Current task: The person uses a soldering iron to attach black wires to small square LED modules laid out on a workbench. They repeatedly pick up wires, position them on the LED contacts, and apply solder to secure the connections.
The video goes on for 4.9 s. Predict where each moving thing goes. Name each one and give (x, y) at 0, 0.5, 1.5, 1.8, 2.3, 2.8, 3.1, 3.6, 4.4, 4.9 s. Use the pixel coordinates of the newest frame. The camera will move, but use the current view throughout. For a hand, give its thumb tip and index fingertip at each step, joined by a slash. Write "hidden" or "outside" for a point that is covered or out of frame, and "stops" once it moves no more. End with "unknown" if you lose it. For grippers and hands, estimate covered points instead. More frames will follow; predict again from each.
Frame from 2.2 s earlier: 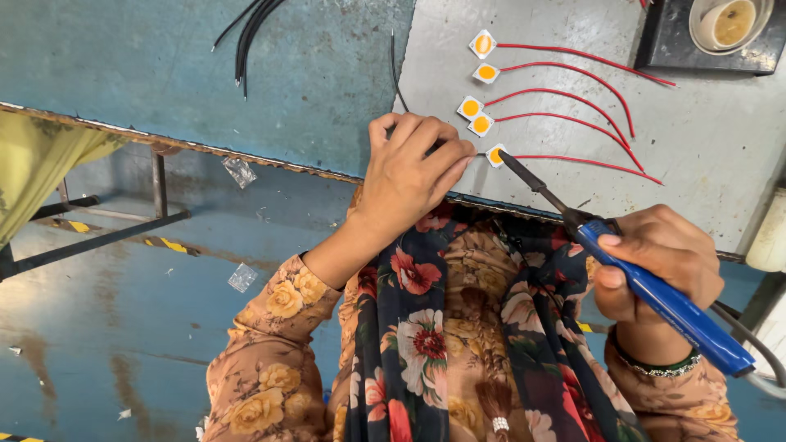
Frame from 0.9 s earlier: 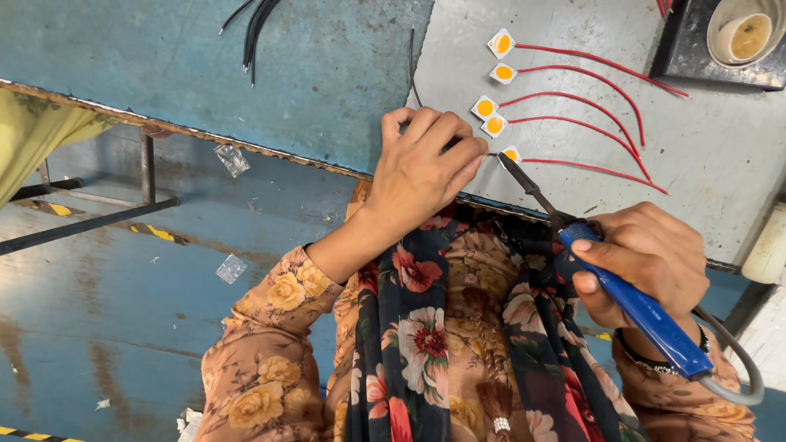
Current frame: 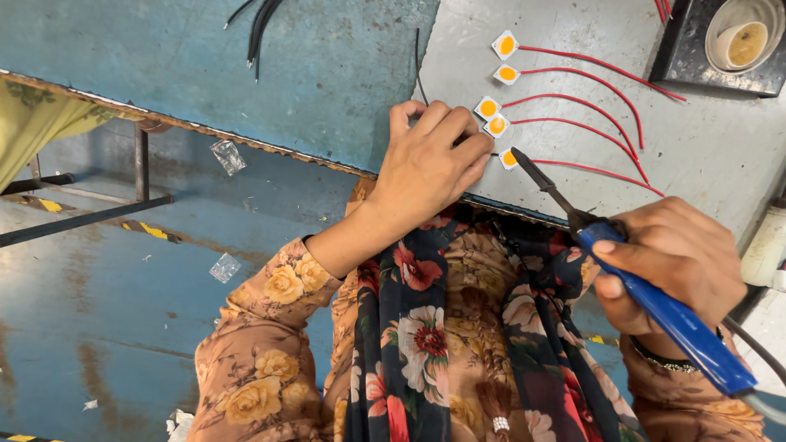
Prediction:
blue soldering iron: (624, 262) (600, 257) (655, 259) (670, 255) (688, 249) (695, 247) (700, 249) (705, 250) (679, 241) (631, 237)
black wire: (432, 115) (432, 114) (428, 113) (421, 115) (420, 142) stops
left hand: (485, 159)/(483, 151) (485, 156)/(483, 150) (483, 152)/(482, 141) (478, 156)/(474, 151) (367, 18)/outside outside outside unknown
right hand: (586, 267)/(602, 240) (573, 262)/(587, 239) (643, 277)/(666, 244) (671, 280)/(696, 245) (708, 278)/(706, 250) (713, 277)/(704, 244) (715, 276)/(715, 251) (724, 280)/(723, 254) (717, 268)/(707, 248) (612, 246)/(634, 218)

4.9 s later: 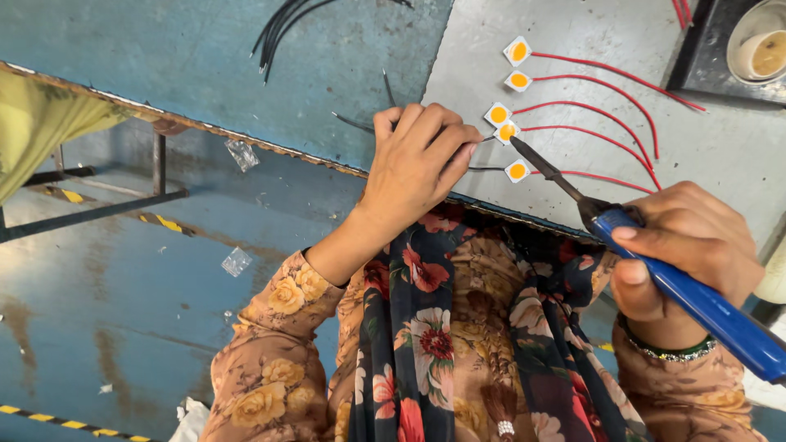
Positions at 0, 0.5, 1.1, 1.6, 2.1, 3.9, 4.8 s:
blue soldering iron: (639, 248) (628, 241) (614, 237) (600, 221) (623, 229) (703, 231) (665, 217)
right hand: (620, 257)/(642, 229) (602, 243)/(625, 219) (588, 234)/(605, 212) (569, 215)/(583, 201) (599, 229)/(614, 208) (743, 267)/(732, 245) (690, 242)/(688, 219)

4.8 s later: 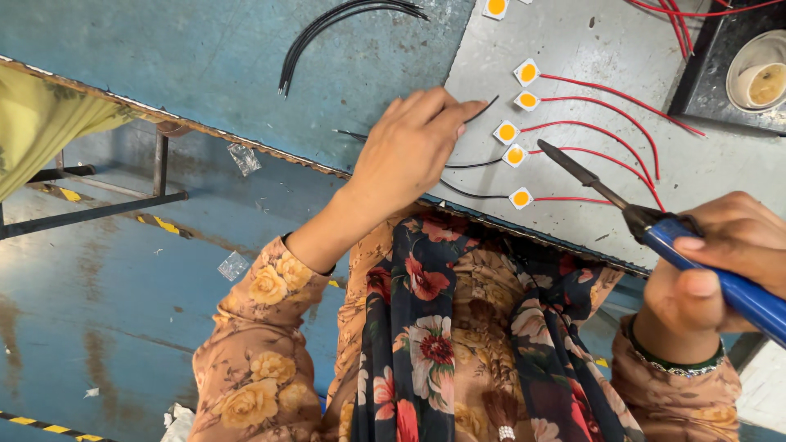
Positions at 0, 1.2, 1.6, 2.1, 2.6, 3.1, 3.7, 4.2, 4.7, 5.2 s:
blue soldering iron: (672, 238) (624, 218) (620, 214) (598, 213) (588, 215) (624, 215) (681, 209) (712, 220) (716, 222) (716, 225)
black wire: (430, 133) (397, 137) (397, 139) (395, 140) (392, 141) (392, 140) (415, 152) stops
left hand: (460, 129)/(478, 106) (468, 144)/(463, 135) (466, 144)/(462, 135) (464, 143)/(461, 134) (462, 142)/(460, 133) (463, 142)/(461, 133) (447, 107)/(443, 88) outside outside outside
right hand: (696, 263)/(693, 240) (608, 216)/(624, 192) (600, 211)/(618, 188) (565, 205)/(582, 192) (562, 203)/(575, 192) (613, 214)/(627, 193) (707, 239)/(704, 216) (751, 253)/(746, 233) stops

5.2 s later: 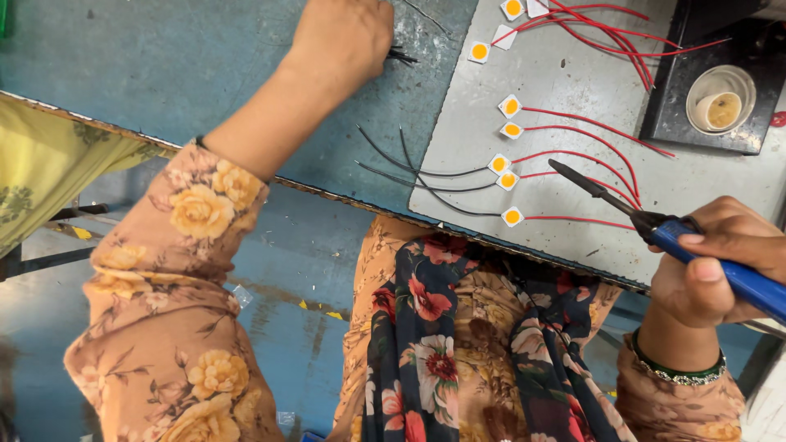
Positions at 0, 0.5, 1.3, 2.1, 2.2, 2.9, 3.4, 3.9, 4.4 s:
blue soldering iron: (673, 236) (669, 240) (660, 237) (621, 209) (616, 207) (600, 195) (588, 202) (589, 198) (559, 226)
black wire: hidden hidden (424, 139) (409, 143) (408, 143) (404, 142) (400, 145) stops
right hand: (703, 254)/(697, 239) (700, 258)/(695, 242) (698, 258)/(693, 243) (631, 221)/(638, 209) (625, 217)/(634, 204) (591, 195)/(601, 183) (568, 198)/(585, 187) (577, 199)/(592, 187) (542, 214)/(554, 207)

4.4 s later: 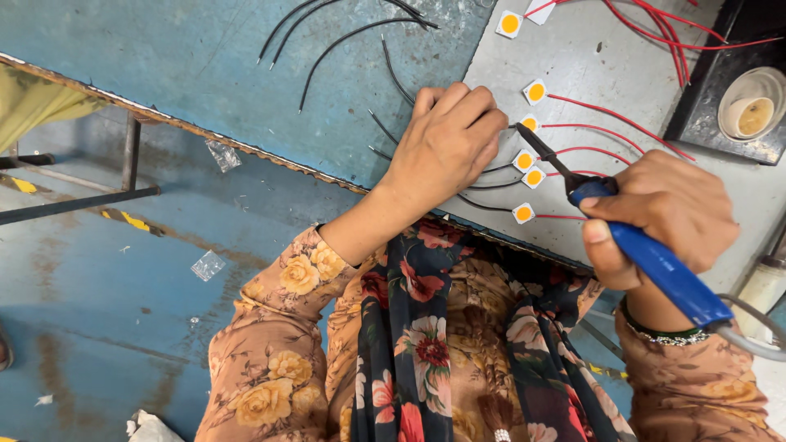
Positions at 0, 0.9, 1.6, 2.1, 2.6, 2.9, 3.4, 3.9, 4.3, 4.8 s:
blue soldering iron: (612, 221) (689, 223) (724, 234) (750, 236) (746, 241) (736, 234) (707, 173) (672, 157) (660, 149) (655, 146)
LED module with red wire: (529, 124) (529, 123) (548, 123) stops
left hand: (495, 137)/(500, 124) (495, 136)/(499, 124) (419, 33)/(421, 1) outside unknown
right hand: (595, 208)/(606, 199) (718, 240)/(707, 223) (769, 270)/(750, 242) outside/(782, 251) outside/(775, 256) outside/(764, 251) (739, 199)/(736, 181) (689, 168)/(689, 152) (663, 153)/(673, 136) (642, 146)/(653, 128)

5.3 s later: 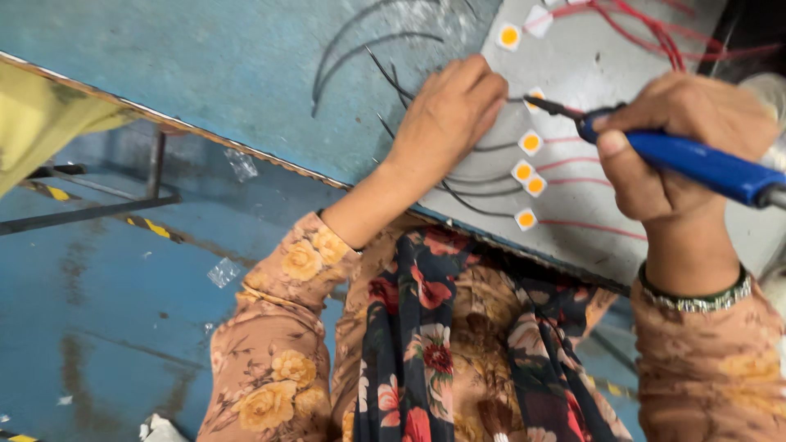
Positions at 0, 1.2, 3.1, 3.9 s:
blue soldering iron: (639, 140) (646, 114) hidden hidden
LED module with red wire: (534, 99) (534, 99) (539, 110) (548, 131)
black wire: (450, 192) (450, 192) (450, 192) (458, 172)
black wire: (430, 106) (430, 84) (447, 103) (451, 149)
left hand: (499, 114)/(497, 103) (491, 86)/(487, 75) (502, 120)/(502, 106) (452, 199)/(469, 155)
right hand: (620, 145)/(631, 144) (623, 103)/(634, 100) outside outside

